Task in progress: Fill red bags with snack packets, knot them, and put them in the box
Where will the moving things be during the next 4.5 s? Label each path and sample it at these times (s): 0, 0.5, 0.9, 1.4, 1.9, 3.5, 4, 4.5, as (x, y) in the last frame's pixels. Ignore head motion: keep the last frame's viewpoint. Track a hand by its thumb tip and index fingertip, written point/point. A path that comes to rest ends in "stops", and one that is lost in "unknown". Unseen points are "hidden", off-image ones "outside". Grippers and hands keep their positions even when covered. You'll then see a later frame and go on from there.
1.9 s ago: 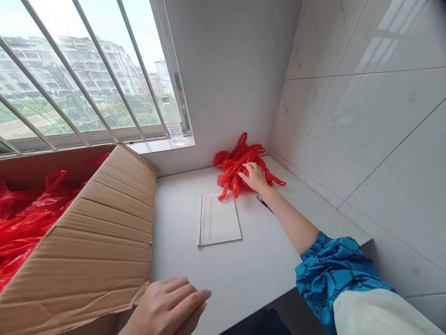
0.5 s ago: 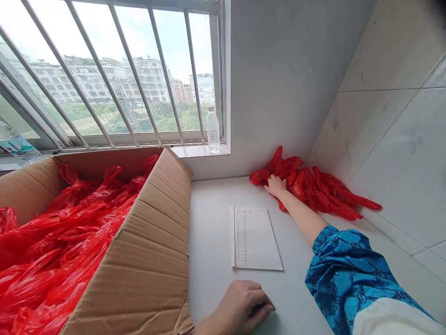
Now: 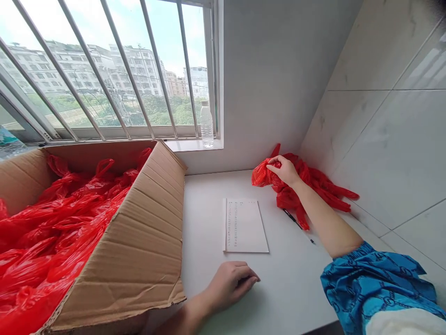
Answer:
red plastic bag: (263, 174) (251, 227) (246, 224) (251, 226) (248, 220) (268, 229) (257, 234) (257, 235)
left hand: (255, 280)/(259, 284) (235, 232)/(232, 221) (233, 219)/(236, 221) (244, 226)/(245, 216) (217, 213)/(216, 208) (253, 239)/(245, 253) (239, 254)/(245, 223) (240, 251)/(241, 223)
right hand: (267, 165)/(269, 164) (260, 213)/(256, 206) (258, 225)/(251, 216) (253, 219)/(252, 213) (271, 205)/(270, 205) (265, 248)/(257, 228) (263, 224)/(268, 230) (246, 249)/(239, 232)

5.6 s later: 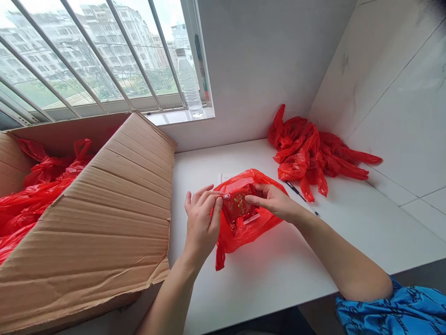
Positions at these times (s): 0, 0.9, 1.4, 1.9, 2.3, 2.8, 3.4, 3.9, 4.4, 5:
red plastic bag: (245, 216) (249, 209) (247, 205) (248, 211) (248, 210) (248, 208) (242, 200) (248, 206) stops
small dark brown snack packet: hidden hidden hidden (241, 205) (246, 201) (253, 194) (236, 202) (237, 199) (238, 206) (238, 204)
left hand: (220, 200)/(228, 202) (232, 221)/(228, 221) (225, 206)/(228, 210) (230, 204)/(231, 211) (229, 208)/(230, 215) (228, 219)/(229, 224) (221, 202)/(222, 202) (227, 204)/(228, 193) (230, 208)/(234, 204) (232, 213)/(235, 203)
right hand: (247, 198)/(238, 195) (251, 209)/(256, 209) (254, 201)/(254, 202) unknown

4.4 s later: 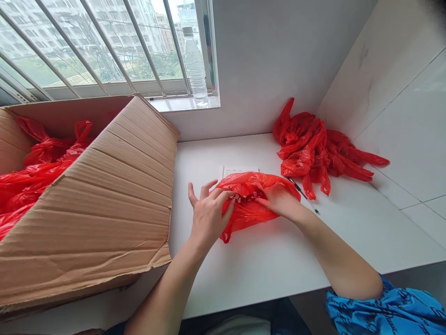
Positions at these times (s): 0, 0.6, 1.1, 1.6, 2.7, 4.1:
red plastic bag: (251, 200) (251, 200) (251, 201) (251, 202) (241, 202) (238, 201)
red snack packet with white spots: hidden (260, 201) (248, 193) (241, 198) hidden hidden
left hand: (231, 200)/(235, 195) (232, 205)/(236, 195) (236, 203)/(236, 196) (231, 197)/(232, 203) (196, 218)/(199, 209) (226, 162)/(234, 161)
right hand: (262, 190)/(261, 193) (265, 190)/(267, 198) (254, 188)/(246, 188) (248, 188)/(244, 194) (274, 167)/(275, 171) (241, 169)/(235, 164)

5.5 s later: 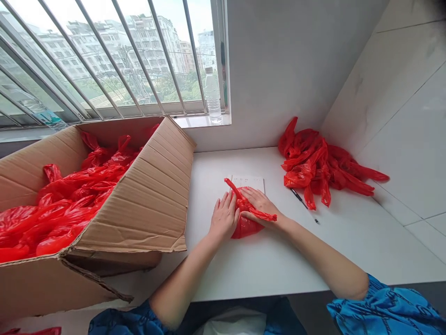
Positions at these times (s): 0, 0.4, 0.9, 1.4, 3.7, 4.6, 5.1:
red plastic bag: (245, 216) (247, 218) (256, 248) outside hidden hidden hidden
red plastic bag: (287, 141) (287, 141) (287, 141) (287, 141) (286, 143) (246, 209) (247, 199)
left hand: (237, 209)/(237, 196) (237, 210)/(238, 197) (267, 249)/(250, 233) outside (219, 253)/(226, 254) (234, 213)/(240, 209) (239, 195)/(239, 201)
right hand: (242, 215)/(240, 191) (241, 215)/(239, 194) (258, 231)/(263, 234) (258, 220)/(261, 224) (290, 116)/(288, 117) (255, 208)/(257, 213) (251, 196)/(253, 197)

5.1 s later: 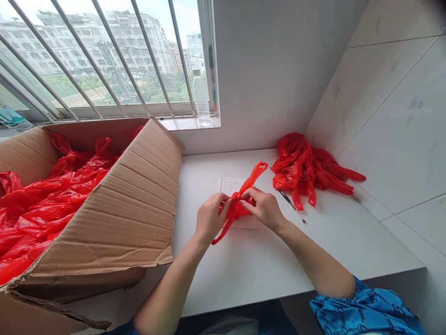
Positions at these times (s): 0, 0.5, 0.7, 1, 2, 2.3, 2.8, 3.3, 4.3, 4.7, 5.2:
red plastic bag: (237, 205) (237, 202) (238, 203) (236, 199) (228, 213) (236, 206) (236, 205) (229, 202) (233, 203) (232, 201) (228, 199)
left hand: (229, 200)/(229, 207) (227, 202)/(226, 189) (235, 204)/(238, 199) (208, 191)/(209, 191) (216, 214)/(215, 228) (223, 216)/(232, 218) (230, 216)/(232, 221) (222, 213)/(220, 205) (226, 215)/(227, 199) (223, 213)/(222, 198) (225, 202)/(226, 194)
right hand: (241, 201)/(244, 202) (249, 197)/(249, 190) (245, 199)/(244, 198) (265, 184)/(265, 186) (240, 214)/(243, 216) (258, 212)/(256, 202) (240, 207)/(241, 210) (236, 207)/(234, 199) (248, 198)/(247, 198) (255, 196)/(252, 198) (237, 207)/(232, 206)

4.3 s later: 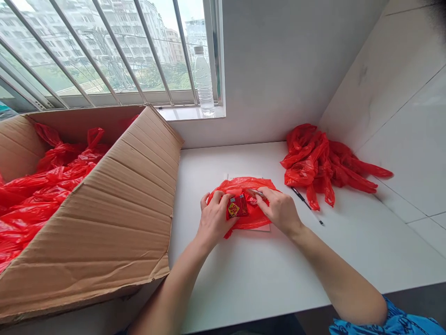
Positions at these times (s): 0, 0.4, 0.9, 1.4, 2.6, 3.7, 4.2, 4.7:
red plastic bag: (244, 203) (243, 201) (241, 200) (241, 202) (242, 199) (256, 203) (250, 186) (247, 200)
left hand: (234, 215)/(235, 197) (230, 212)/(229, 197) (234, 202)/(235, 192) (233, 202)/(235, 191) (234, 208)/(237, 198) (222, 233)/(227, 221) (185, 145)/(194, 141) (248, 168)/(233, 145)
right hand: (259, 196)/(258, 196) (267, 195)/(263, 196) (249, 208)/(243, 207) (247, 206)/(242, 199) (262, 195)/(260, 188) (295, 197)/(301, 202) (303, 132)/(293, 138) (244, 162)/(237, 153)

